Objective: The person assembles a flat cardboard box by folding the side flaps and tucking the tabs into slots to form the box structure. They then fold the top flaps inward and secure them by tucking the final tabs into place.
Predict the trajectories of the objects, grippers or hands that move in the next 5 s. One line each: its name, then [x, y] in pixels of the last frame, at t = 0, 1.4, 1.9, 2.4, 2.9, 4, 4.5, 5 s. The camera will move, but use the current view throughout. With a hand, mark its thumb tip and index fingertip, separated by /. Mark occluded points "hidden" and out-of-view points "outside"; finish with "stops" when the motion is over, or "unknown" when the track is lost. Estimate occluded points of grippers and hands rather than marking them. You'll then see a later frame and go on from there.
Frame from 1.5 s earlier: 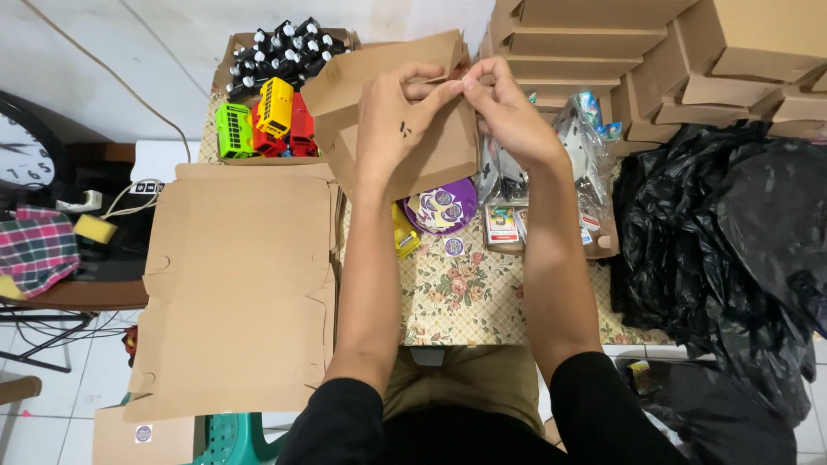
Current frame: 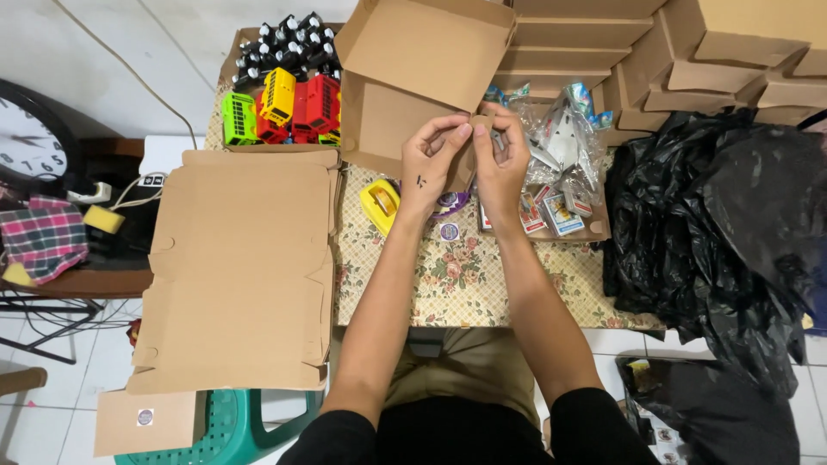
brown cardboard box with hinged lid: [416, 90] [397, 100] [400, 99] [432, 105] [463, 106] [505, 116] [522, 115] [521, 123]
left hand: [471, 127]/[466, 115] [461, 127]/[459, 116] [464, 127]/[464, 118] [489, 154]/[496, 121] [364, 106]/[363, 86] [428, 128]/[427, 101] [429, 130]/[432, 115] [431, 120]/[432, 118]
right hand: [478, 125]/[477, 123] [477, 129]/[471, 128] [471, 131]/[476, 122] [494, 120]/[501, 115] [530, 110]/[534, 103] [448, 145]/[423, 123] [452, 138]/[428, 124] [457, 129]/[453, 121]

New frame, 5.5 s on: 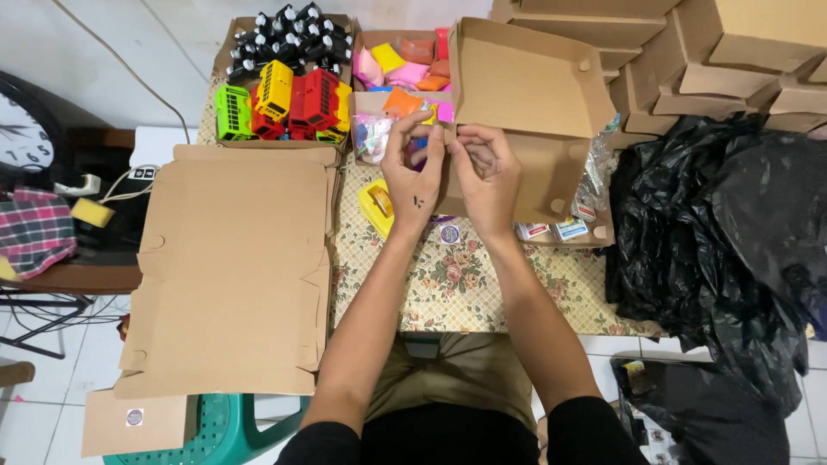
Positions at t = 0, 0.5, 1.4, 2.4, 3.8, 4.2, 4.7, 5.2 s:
brown cardboard box with hinged lid: [525, 128] [522, 127] [523, 128] [522, 129] [524, 132] [525, 126] [492, 93] [295, 139]
left hand: [437, 129]/[431, 114] [433, 129]/[435, 114] [439, 132]/[429, 114] [444, 133]/[441, 131] [448, 135]/[456, 113] [439, 135]/[447, 124] [397, 149]/[415, 142] [265, 262]/[249, 236]
right hand: [452, 145]/[459, 130] [452, 143]/[456, 133] [453, 144]/[457, 133] [458, 139]/[454, 127] [455, 142]/[463, 123] [454, 145]/[454, 139] [411, 174]/[415, 167] [286, 238]/[298, 232]

